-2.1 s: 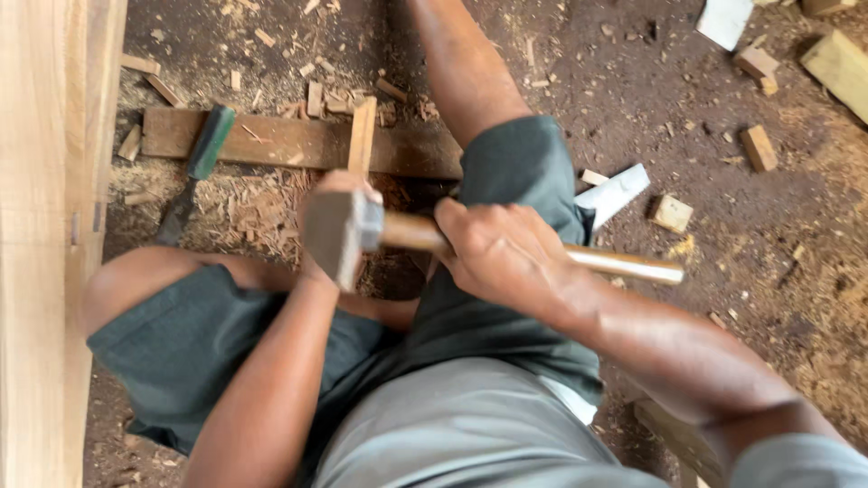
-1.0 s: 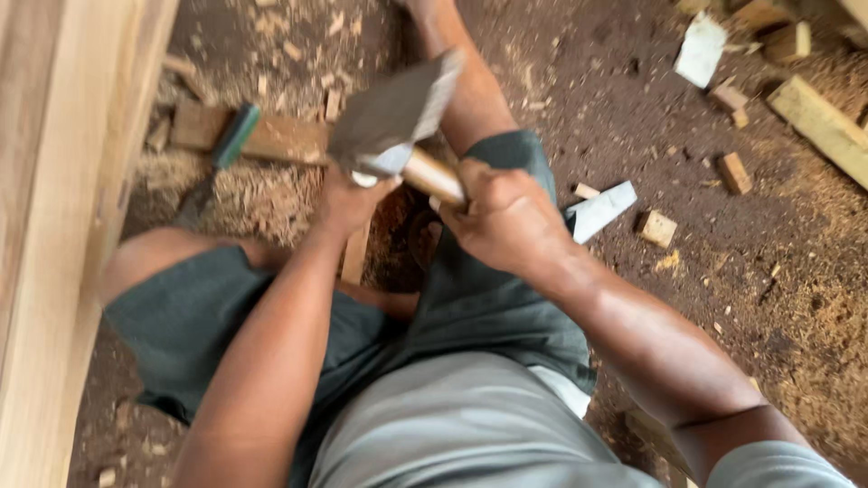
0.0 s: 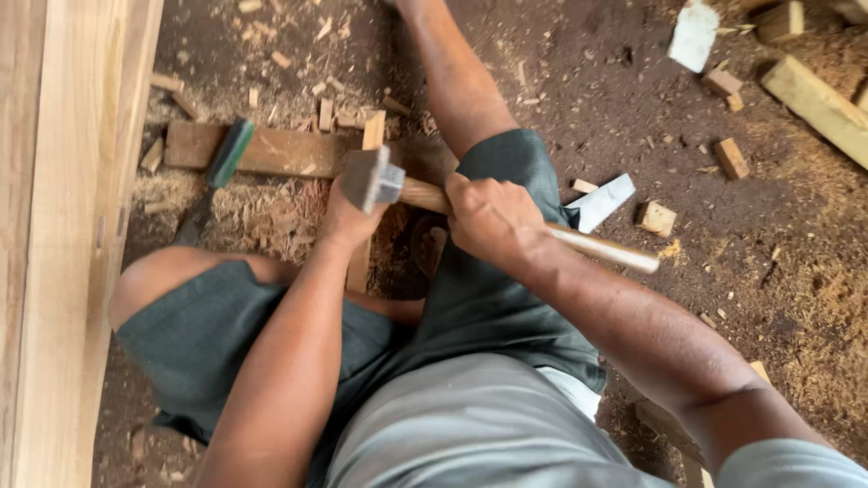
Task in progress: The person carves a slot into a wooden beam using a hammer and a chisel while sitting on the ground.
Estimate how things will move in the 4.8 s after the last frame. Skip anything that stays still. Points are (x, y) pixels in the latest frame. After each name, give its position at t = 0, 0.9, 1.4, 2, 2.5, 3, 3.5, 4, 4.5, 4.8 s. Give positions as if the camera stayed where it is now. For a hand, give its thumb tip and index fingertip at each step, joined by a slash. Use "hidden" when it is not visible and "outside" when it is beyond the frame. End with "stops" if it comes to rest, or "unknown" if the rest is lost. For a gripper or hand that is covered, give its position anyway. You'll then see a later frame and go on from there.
hatchet-style hammer with wooden handle: (420, 195) (475, 191) (571, 200) (568, 203) (570, 204) (565, 205) (381, 181) (404, 210) (550, 201) (539, 197)
narrow chisel with white handle: hidden (365, 202) (290, 175) (283, 205) (280, 205) (291, 202) (292, 204) (294, 207) (297, 210) (382, 246)
left hand: (394, 192)/(389, 174) (392, 186)/(375, 190) (302, 127)/(289, 149) (291, 156)/(298, 174) (287, 157)/(293, 174) (310, 163)/(307, 171) (364, 182)/(355, 165) (389, 200)/(379, 183) (327, 160)/(310, 167) (410, 216)/(387, 219)
right hand: (455, 223)/(464, 208) (481, 218)/(502, 211) (548, 224)/(564, 234) (546, 224)/(563, 239) (549, 224)/(565, 239) (547, 224)/(561, 237) (421, 207)/(428, 190) (437, 227)/(451, 215) (527, 218)/(548, 231) (519, 214)/(540, 230)

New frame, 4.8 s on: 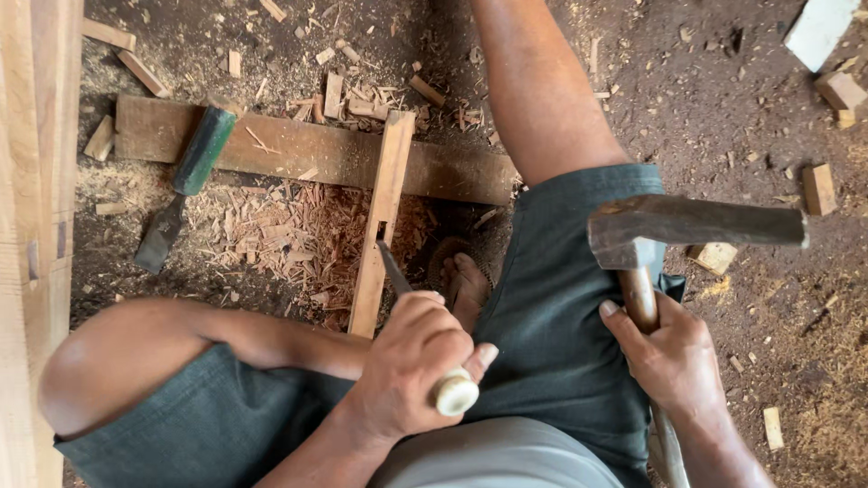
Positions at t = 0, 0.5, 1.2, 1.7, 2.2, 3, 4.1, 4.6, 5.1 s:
hatchet-style hammer with wooden handle: (636, 287) (647, 272) (653, 305) (662, 310) (649, 296) (651, 308) (668, 297) stops
narrow chisel with white handle: (427, 332) (281, 181) (328, 270) (328, 270) (328, 270) (328, 270) hidden hidden hidden
wide chisel with green handle: (187, 186) (187, 186) (214, 169) (190, 147) (335, 246) (398, 254) (352, 247) (370, 239) (356, 228)
left hand: (493, 353)/(462, 360) (300, 180)/(261, 162) (280, 158)/(223, 124) (240, 147)/(199, 111) (384, 242)/(376, 254) (447, 249)/(427, 249) (412, 249)/(385, 254) (420, 230)/(394, 241) (427, 235)/(408, 245)
right hand: (608, 308)/(627, 328) (612, 299)/(626, 320) (618, 336)/(631, 354) (633, 338)/(642, 354) (621, 331)/(632, 346) (621, 327)/(637, 346) (634, 324)/(647, 345) stops

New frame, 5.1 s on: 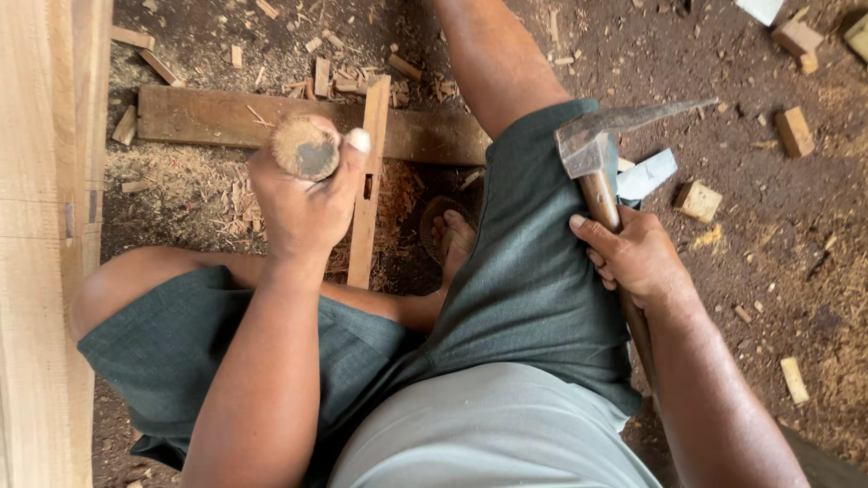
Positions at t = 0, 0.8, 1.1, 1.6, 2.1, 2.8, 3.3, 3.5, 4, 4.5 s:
hatchet-style hammer with wooden handle: (597, 192) (595, 193) (596, 194) (597, 195) (597, 195) (596, 190) (566, 198) (482, 178) (450, 164) (459, 159)
wide chisel with green handle: (315, 155) (311, 176) (306, 177) (312, 153) (330, 140) (328, 153) (328, 156) (329, 155) (327, 153) (325, 142)
left hand: (360, 137)/(346, 147) (326, 145)/(320, 157) (317, 145)/(309, 155) (328, 112)/(319, 128) (366, 112)/(353, 121) (368, 129)/(352, 137) (369, 135)/(349, 137) (370, 140)/(346, 135) (376, 134)/(368, 128) (365, 122)/(358, 134)

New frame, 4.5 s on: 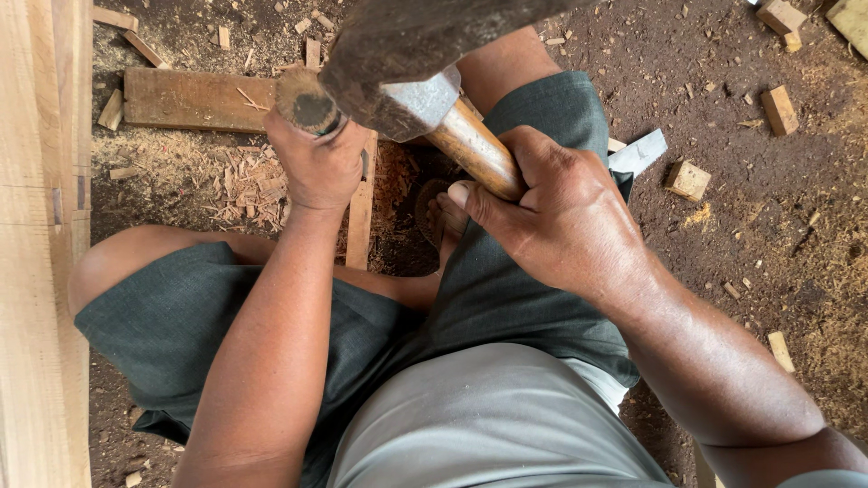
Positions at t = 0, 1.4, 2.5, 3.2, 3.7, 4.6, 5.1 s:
hatchet-style hammer with wooden handle: (464, 138) (444, 135) (622, 194) (625, 181) (619, 177) (422, 146) (480, 174)
wide chisel with green handle: (320, 119) hidden (277, 114) (305, 103) (311, 113) (287, 135) (274, 147)
left hand: (363, 99)/(355, 112) (396, 119)/(385, 106) (309, 86)/(293, 92) (354, 89)/(342, 106) (352, 111)/(343, 110) (403, 131)/(383, 85) (328, 126)/(316, 131)
right hand: (462, 195)/(507, 183) (457, 180)/(492, 160) (594, 220)/(620, 235) (594, 213)/(611, 222) (587, 206)/(603, 218) (438, 179)/(469, 170) (484, 221)/(518, 218)

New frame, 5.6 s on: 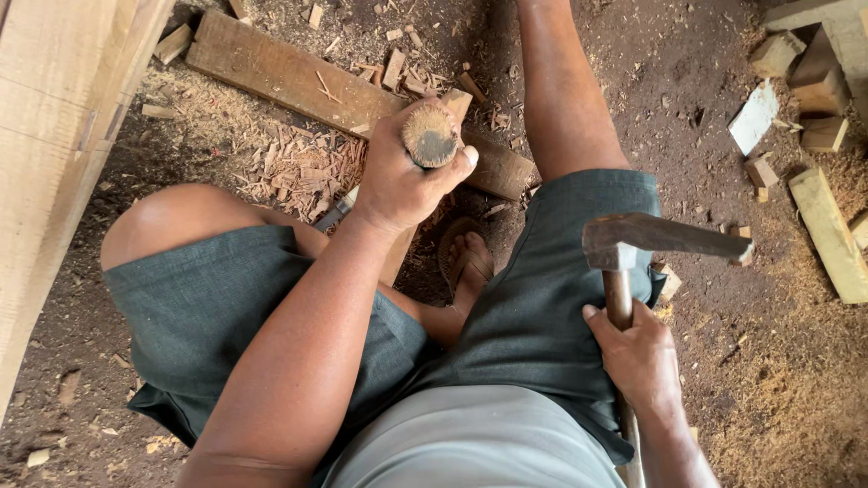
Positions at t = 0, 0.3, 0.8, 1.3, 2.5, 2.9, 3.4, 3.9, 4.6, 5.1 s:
hatchet-style hammer with wooden handle: (617, 287) (607, 279) (599, 278) (608, 273) (583, 275) (589, 244) (648, 277) (638, 271) (600, 231) (541, 223)
wide chisel with green handle: (427, 141) (442, 172) (426, 168) (455, 170) hidden (433, 143) (418, 112) (455, 136) (463, 161) hidden
left hand: (471, 151)/(456, 144) (481, 179)/(468, 173) (464, 177)/(454, 172) (486, 188)/(478, 181) (509, 202)/(505, 169) (493, 166)/(476, 152) (471, 122)/(447, 129) (500, 143)/(483, 143) (517, 186)/(506, 163) (502, 192)/(501, 165)
right hand: (591, 308)/(609, 320) (583, 301)/(602, 312) (576, 302)/(597, 316) (583, 295)/(608, 305) (576, 288)/(601, 276) (573, 291)/(603, 299) (614, 300)/(625, 315) (605, 294)/(615, 305) (584, 252)/(614, 247) (562, 257)/(584, 257)

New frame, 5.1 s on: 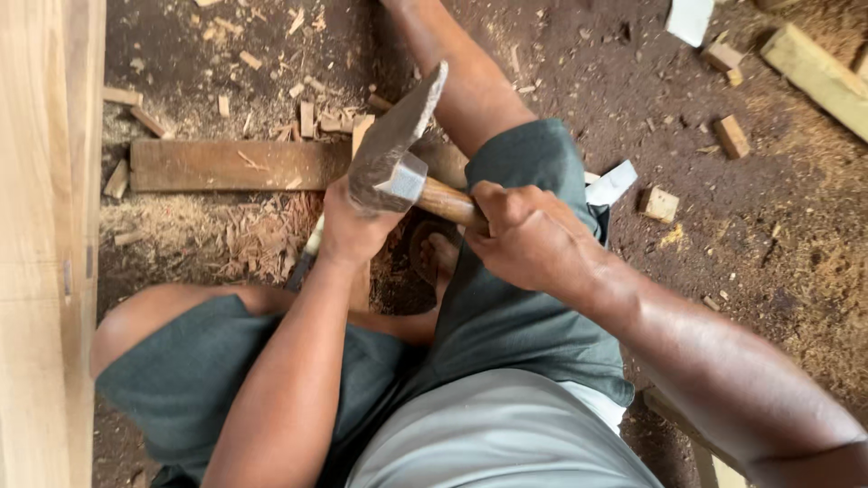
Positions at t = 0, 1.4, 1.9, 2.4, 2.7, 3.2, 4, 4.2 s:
hatchet-style hammer with wooden handle: (441, 199) (595, 246) (603, 231) (601, 225) (599, 225) (602, 225) (610, 212) (610, 210)
wide chisel with green handle: hidden (315, 122) (368, 127) (372, 139) (352, 118) (398, 142) (453, 186) (455, 182)
left hand: (407, 184)/(396, 161) (360, 115)/(338, 100) (404, 109)/(386, 110) (417, 113)/(390, 102) (390, 103)/(371, 105) (428, 121)/(406, 119) (505, 181)/(515, 171) (507, 190)/(512, 167)
right hand: (470, 222)/(492, 215) (577, 268)/(594, 268) (581, 259)/(596, 268) (583, 258)/(594, 261) (581, 257)/(591, 258) (582, 252)/(591, 256) (592, 242)/(599, 248) (592, 242)/(599, 245)

